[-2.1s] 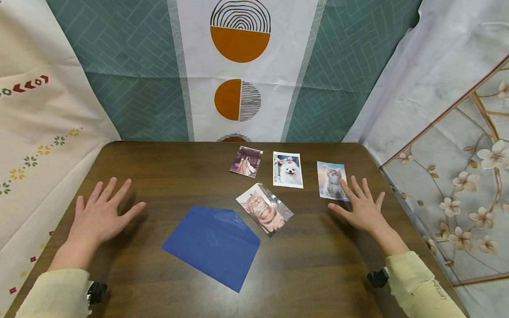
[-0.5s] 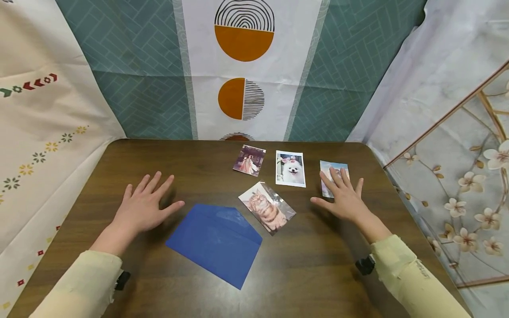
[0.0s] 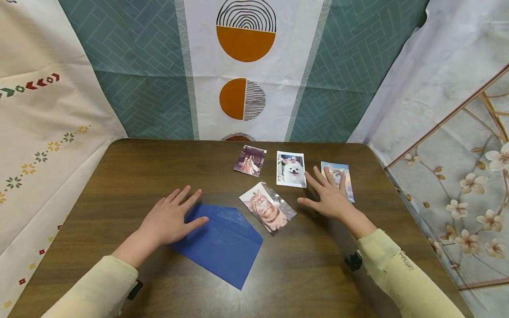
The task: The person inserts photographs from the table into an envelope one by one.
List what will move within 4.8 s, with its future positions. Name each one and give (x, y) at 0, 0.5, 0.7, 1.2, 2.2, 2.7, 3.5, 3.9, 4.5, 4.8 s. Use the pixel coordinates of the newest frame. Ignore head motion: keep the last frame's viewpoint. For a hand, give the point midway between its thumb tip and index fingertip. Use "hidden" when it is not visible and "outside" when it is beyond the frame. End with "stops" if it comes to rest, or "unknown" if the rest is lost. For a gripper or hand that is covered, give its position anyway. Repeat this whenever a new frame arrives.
blue envelope: (218, 241) (218, 241) (220, 240) (219, 239) (205, 227) (203, 224) (198, 207) (193, 201) stops
left hand: (201, 206) (216, 224) (218, 229) (216, 229) (207, 208) (208, 216) (201, 202) (197, 198) (197, 203) unknown
right hand: (301, 186) (290, 189) (288, 189) unknown

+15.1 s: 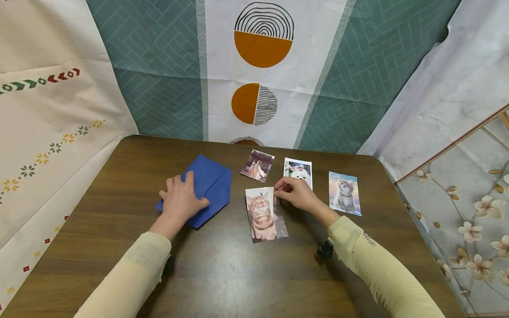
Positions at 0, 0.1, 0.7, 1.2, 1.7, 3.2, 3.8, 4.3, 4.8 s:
blue envelope: (200, 189) (200, 189) (201, 190) (203, 188) (213, 186) (225, 181) stops
orange tabby cat photo: (266, 214) (266, 214) (266, 215) (262, 208) (253, 200) (246, 189) stops
left hand: (196, 187) (196, 186) (199, 185) (202, 184) (212, 182) (225, 178) stops
right hand: (273, 192) (273, 192) (273, 193) (272, 188) (268, 182) (258, 173) (257, 171) stops

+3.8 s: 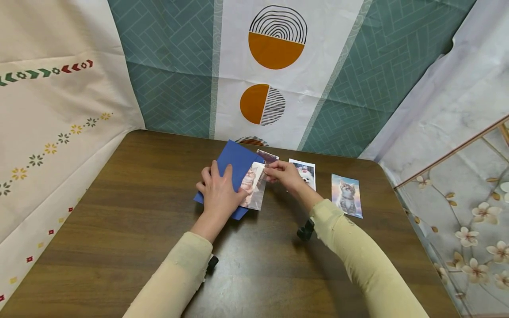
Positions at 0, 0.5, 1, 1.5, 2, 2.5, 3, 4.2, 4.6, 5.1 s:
right hand: (263, 171) (261, 170) (260, 170) (260, 170) (256, 167) stops

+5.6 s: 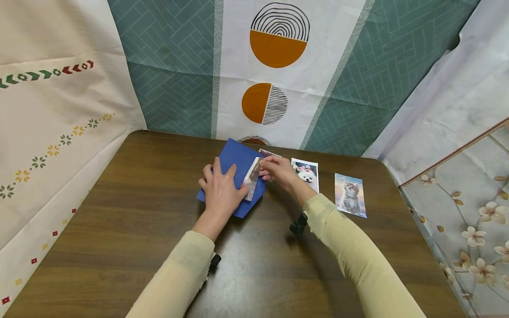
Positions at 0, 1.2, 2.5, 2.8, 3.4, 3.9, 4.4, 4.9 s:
orange tabby cat photo: (252, 178) (252, 180) (248, 181) (249, 180) (249, 175) (247, 172) (243, 174) (241, 173)
right hand: (258, 162) (258, 163) (254, 164) (255, 163) (255, 165) (274, 158) (282, 152) (282, 153)

